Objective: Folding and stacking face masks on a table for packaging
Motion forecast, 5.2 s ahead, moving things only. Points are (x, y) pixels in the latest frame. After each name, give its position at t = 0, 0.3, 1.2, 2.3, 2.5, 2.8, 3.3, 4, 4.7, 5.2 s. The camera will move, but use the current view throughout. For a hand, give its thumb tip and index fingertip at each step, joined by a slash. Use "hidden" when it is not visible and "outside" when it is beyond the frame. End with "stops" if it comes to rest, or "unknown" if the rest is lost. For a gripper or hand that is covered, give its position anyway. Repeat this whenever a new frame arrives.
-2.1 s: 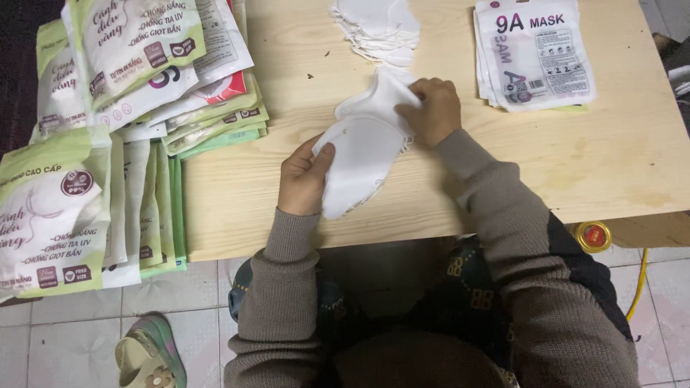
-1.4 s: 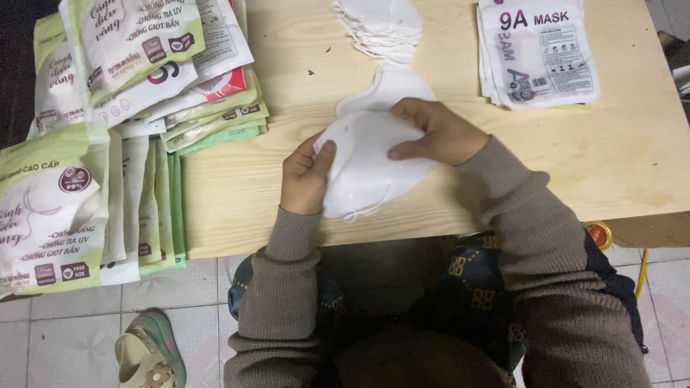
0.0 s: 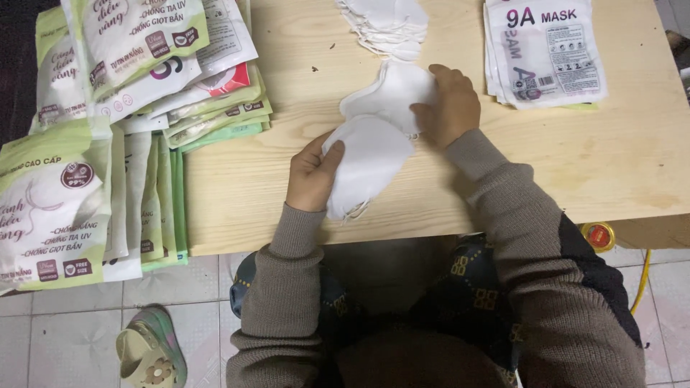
stack of white folded face masks: (364, 165) (359, 162) (363, 178) (366, 172) (363, 180) (374, 172) (354, 165) (364, 169) (369, 160) (364, 184)
white folded face mask: (392, 93) (412, 84) (374, 155) (374, 159) (387, 150) (380, 164) hidden hidden hidden hidden
left hand: (341, 145)/(344, 130) (334, 143)/(337, 128) (337, 139)/(344, 127) (343, 141)/(347, 127) (338, 140)/(343, 127) (345, 141)/(348, 127) (320, 137)/(306, 114) (310, 148)/(333, 144) (327, 137)/(341, 136) (347, 165)/(354, 159)
right hand: (414, 108)/(430, 69) (444, 69)/(455, 59) (391, 131)/(391, 116) (392, 128)/(393, 117) (418, 111)/(422, 98) (391, 130)/(391, 120) (395, 143)/(370, 122) (381, 176)/(373, 135) (362, 172)/(366, 137) (384, 161)/(373, 149)

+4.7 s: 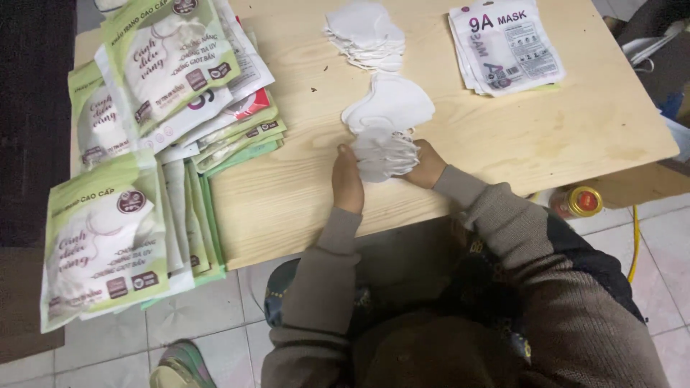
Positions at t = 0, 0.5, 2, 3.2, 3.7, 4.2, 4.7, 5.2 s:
stack of white folded face masks: (383, 155) (384, 175) (395, 143) (376, 151) (375, 149) (372, 150) (377, 144) (379, 141)
left hand: (345, 140)/(353, 140) (367, 160)/(371, 156) (356, 119)/(365, 118) (341, 117)/(365, 120) (339, 113)/(365, 114) (340, 111)/(365, 110) (340, 111)/(366, 108) (342, 105)/(369, 103)
right hand: (379, 167)/(378, 136) (398, 153)/(387, 143) (396, 151)/(394, 135) (398, 145)/(389, 134) (399, 139)/(387, 115) (396, 150)/(386, 130) stops

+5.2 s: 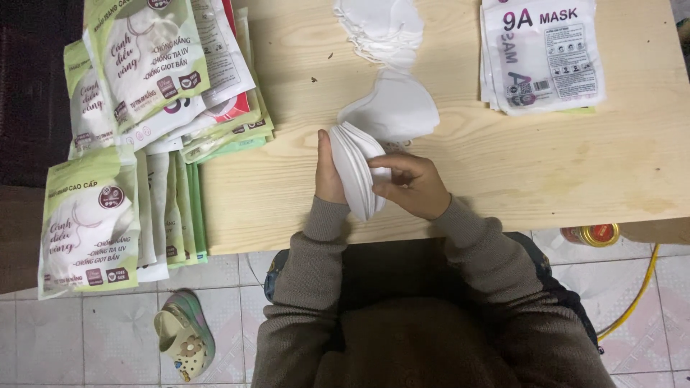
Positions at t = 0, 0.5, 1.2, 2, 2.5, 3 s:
left hand: (325, 127)/(360, 121) (323, 129)/(355, 124) (324, 129)/(356, 125) (326, 128)/(358, 128) (324, 129)/(355, 130) (321, 133)/(347, 130)

